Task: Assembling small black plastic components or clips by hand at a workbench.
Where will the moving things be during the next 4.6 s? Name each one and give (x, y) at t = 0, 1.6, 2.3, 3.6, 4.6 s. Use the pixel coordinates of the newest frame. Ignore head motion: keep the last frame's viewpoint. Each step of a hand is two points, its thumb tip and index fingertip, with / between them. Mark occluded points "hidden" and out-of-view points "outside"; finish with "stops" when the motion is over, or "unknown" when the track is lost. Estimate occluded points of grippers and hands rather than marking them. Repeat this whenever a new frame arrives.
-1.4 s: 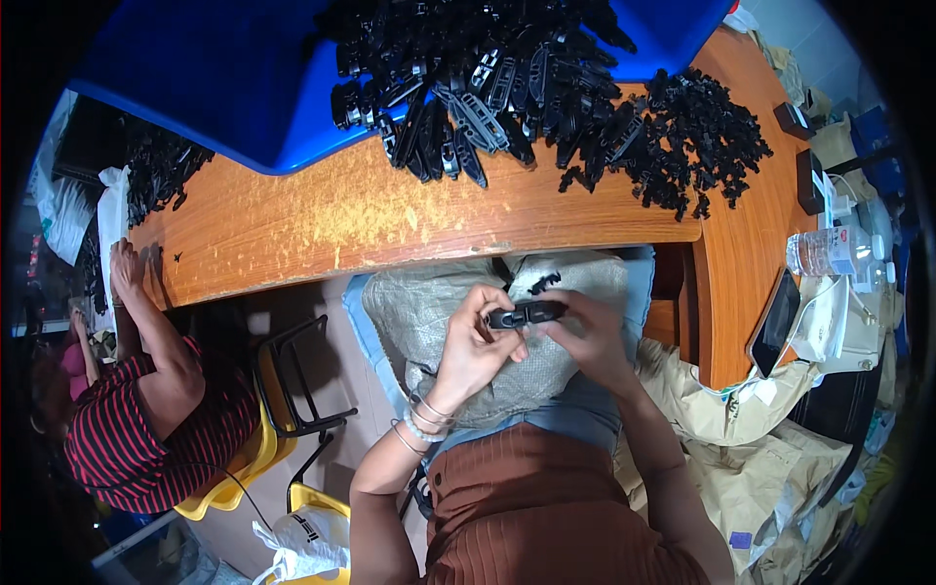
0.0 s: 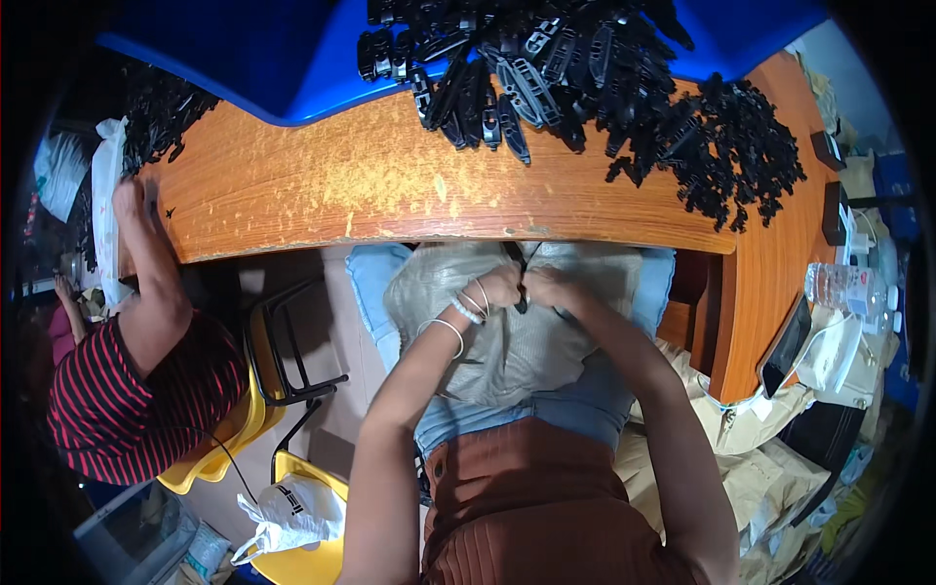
grey woven sack: (505, 325) (461, 361) (497, 353) (537, 313) (537, 313)
black oblong plastic clip: (521, 297) hidden hidden (504, 312) hidden
left hand: (514, 292)/(515, 283) (500, 293)/(495, 265) (481, 289)/(478, 264) (513, 320)/(509, 301) (526, 136)/(495, 75)
right hand: (527, 289)/(524, 286) (509, 238)/(536, 249) (499, 268)/(503, 265) (543, 312)/(540, 305) (626, 185)/(619, 166)

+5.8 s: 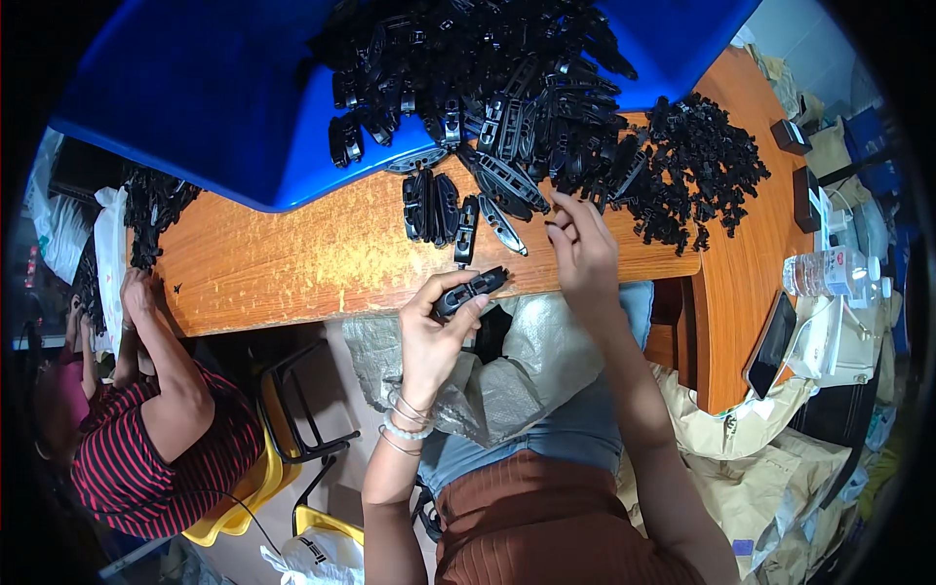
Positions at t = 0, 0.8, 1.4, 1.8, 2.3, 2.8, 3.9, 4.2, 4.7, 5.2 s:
black oblong plastic clip: (471, 291) (495, 314) (502, 338) hidden hidden hidden hidden hidden hidden hidden
black oblong plastic clip: (465, 230) (465, 230) (465, 230) (466, 225) (510, 289) (513, 309) hidden hidden hidden hidden
black oblong plastic clip: (502, 225) (502, 225) (502, 225) (502, 225) (502, 225) (502, 225) (499, 251) (526, 275) (534, 311) (528, 306)
small black plastic insert: (556, 224) (521, 301) hidden hidden hidden hidden hidden hidden hidden hidden
small black plastic insert: hidden hidden hidden (573, 216) (557, 281) hidden hidden hidden hidden hidden
small black plastic insert: hidden hidden hidden hidden hidden hidden (580, 231) (562, 266) (547, 305) hidden
left hand: (483, 302)/(473, 278) (510, 327)/(503, 305) (497, 332)/(494, 320) (470, 242)/(447, 233) (504, 309)/(495, 281) (515, 325)/(514, 302) (504, 264)/(494, 241) (513, 282)/(519, 264) (527, 324)/(517, 296) (532, 322)/(509, 298)
right hand: (554, 227)/(552, 203) (533, 316)/(530, 298) (533, 330)/(535, 309) (584, 222)/(590, 215) (564, 295)/(561, 279) (540, 321)/(540, 301) (594, 246)/(593, 237) (578, 286)/(575, 270) (564, 312)/(560, 301) (556, 321)/(554, 302)

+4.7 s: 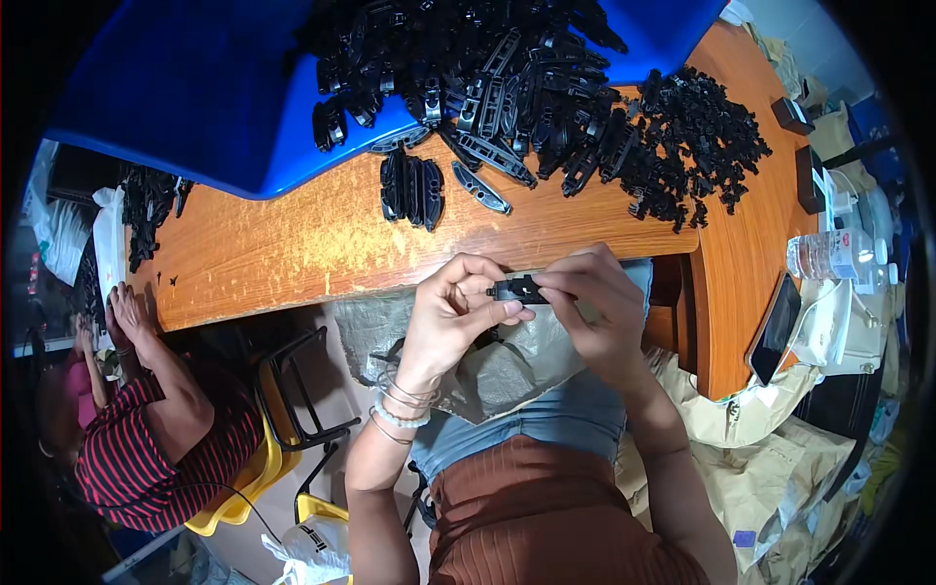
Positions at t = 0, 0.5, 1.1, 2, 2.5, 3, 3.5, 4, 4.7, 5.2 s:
black oblong plastic clip: (481, 189) (481, 189) (485, 189) (535, 272) (547, 310) (538, 309) (516, 356) hidden hidden hidden
black oblong plastic clip: (496, 158) (496, 158) (496, 158) (496, 158) (496, 158) (496, 158) (496, 158) (506, 161) (542, 248) (521, 279)
small black plastic insert: hidden hidden hidden (619, 240) (561, 287) (557, 308) hidden hidden hidden hidden
small black plastic insert: hidden hidden hidden hidden hidden hidden hidden (639, 211) (568, 251) (553, 285)
left hand: (513, 304)/(503, 274) (519, 302)/(495, 277) (494, 237)/(502, 218) (530, 286)/(525, 256) (536, 315)/(542, 283) (540, 320)/(536, 290) (515, 309)/(517, 295) (491, 183)/(496, 155) (538, 275)/(533, 244) (535, 296)/(533, 270)
right hand: (552, 291)/(545, 279) (544, 300)/(541, 280) (662, 235)/(668, 225) (629, 254)/(636, 248) (580, 302)/(578, 287) (583, 316)/(573, 306) (557, 341)/(541, 323) (642, 214)/(644, 200) (575, 266)/(575, 250) (567, 284)/(566, 276)

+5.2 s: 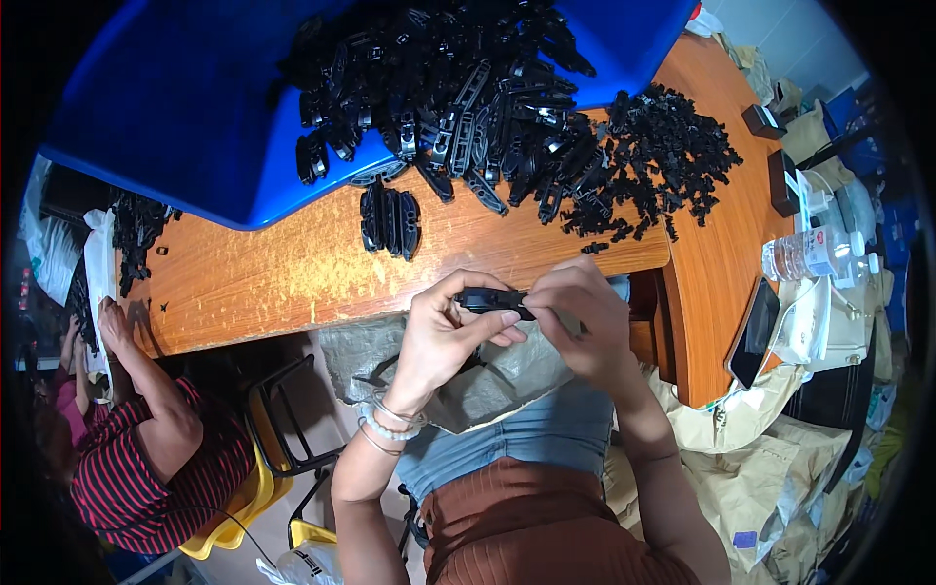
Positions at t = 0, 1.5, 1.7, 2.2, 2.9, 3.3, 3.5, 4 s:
black oblong plastic clip: (409, 225) (492, 288) (513, 307) (490, 315) (503, 336) hidden hidden hidden
black oblong plastic clip: hidden (386, 218) (386, 218) (386, 218) (386, 218) (389, 215) (423, 219) (436, 239)
small black plastic insert: hidden (595, 268) (613, 269) (519, 305) hidden hidden hidden hidden
left hand: (509, 317)/(507, 292) (472, 300)/(469, 272) (496, 323)/(493, 292) (502, 327)/(498, 301) (499, 342)/(506, 326) (396, 233)/(382, 225) (407, 249)/(403, 238) (430, 255)/(417, 246)
right hand: (539, 304)/(536, 297) (618, 263)/(604, 240) (627, 279)/(619, 258) (538, 320)/(533, 311) (523, 345)/(521, 323) (609, 219)/(620, 214) (592, 220)/(598, 215) (580, 214)/(586, 211)

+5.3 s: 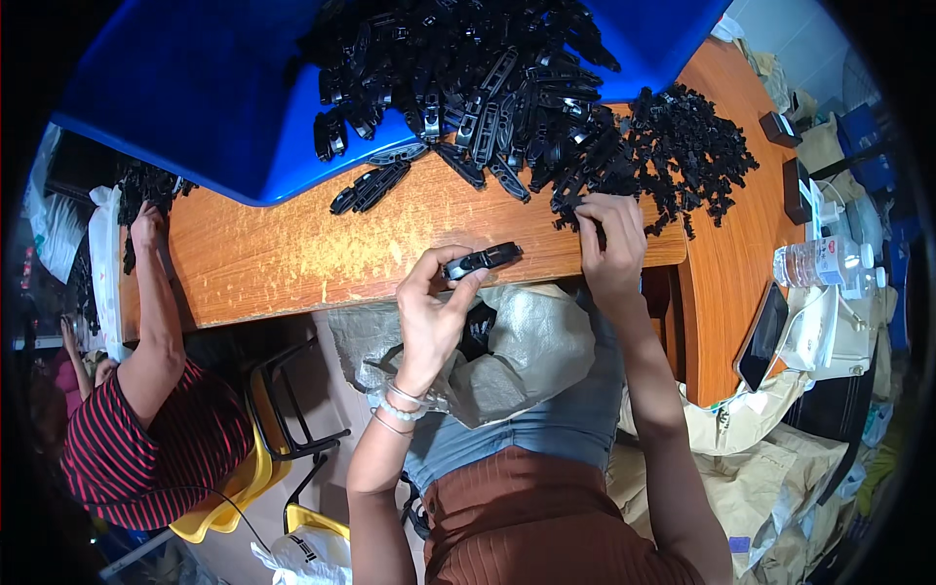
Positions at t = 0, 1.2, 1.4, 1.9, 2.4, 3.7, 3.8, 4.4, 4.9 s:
black oblong plastic clip: (483, 262) (483, 354) hidden hidden hidden hidden hidden hidden hidden
black oblong plastic clip: (380, 186) (380, 186) (390, 188) (477, 259) (507, 298) (505, 317) (499, 327) hidden hidden
black oblong plastic clip: (352, 195) (352, 195) (352, 195) (352, 195) (352, 195) (352, 195) (352, 195) (434, 232) (479, 287)
small black plastic insert: hidden hidden (585, 232) (567, 239) (535, 297) hidden hidden hidden hidden
small black plastic insert: hidden hidden hidden hidden hidden hidden hidden (548, 230) (505, 278)
left hand: (476, 274)/(464, 256) (428, 231)/(424, 216) (388, 197)/(375, 180) (476, 271)/(468, 246) (517, 312)/(515, 283) (499, 315)/(509, 297) (487, 302)/(493, 289) (423, 252)/(415, 237) (487, 301)/(478, 279)
right hand: (586, 212)/(586, 209) (528, 334)/(514, 319) (588, 246)/(589, 236) (582, 257)/(579, 242) (550, 301)/(543, 293) (535, 328)/(529, 300) (534, 331)/(526, 308) (561, 246)/(563, 237) (530, 281)/(519, 271)

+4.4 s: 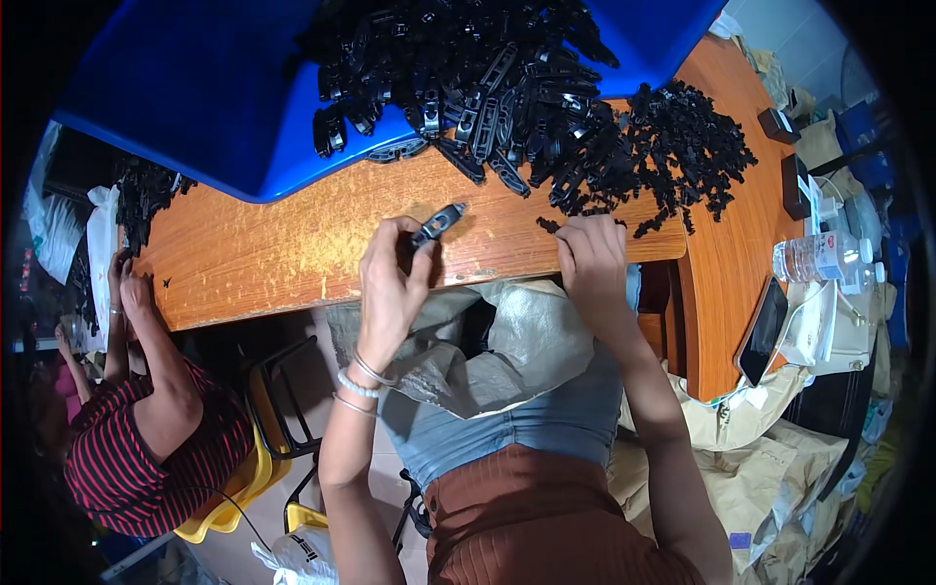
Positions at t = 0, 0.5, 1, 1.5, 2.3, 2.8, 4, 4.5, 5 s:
black oblong plastic clip: (434, 227) (480, 281) (516, 315) (490, 303) hidden hidden hidden hidden hidden
black oblong plastic clip: hidden hidden hidden hidden hidden (395, 199) (504, 289) (499, 333) hidden
black oblong plastic clip: (396, 149) (396, 149) (396, 149) (396, 149) (396, 149) (396, 149) (396, 149) (396, 149) (401, 179)
small black plastic insert: (548, 225) (506, 273) (498, 293) (512, 296) hidden hidden hidden hidden hidden
small black plastic insert: hidden hidden hidden hidden hidden (585, 211) (529, 282) hidden hidden
left hand: (423, 247)/(415, 233) (488, 295)/(479, 274) (513, 322)/(507, 273) (503, 314)/(496, 295) (481, 185)/(470, 178) (400, 210)/(387, 199) (507, 302)/(504, 279) (472, 233)/(471, 228) (409, 189)/(401, 173)
right hand: (561, 241)/(563, 232) (531, 275)/(519, 265) (528, 294)/(518, 281) (533, 311)/(524, 294) (593, 218)/(594, 207) (601, 206)/(592, 187) (549, 289)/(544, 276) (544, 325)/(531, 307) (618, 233)/(615, 221)

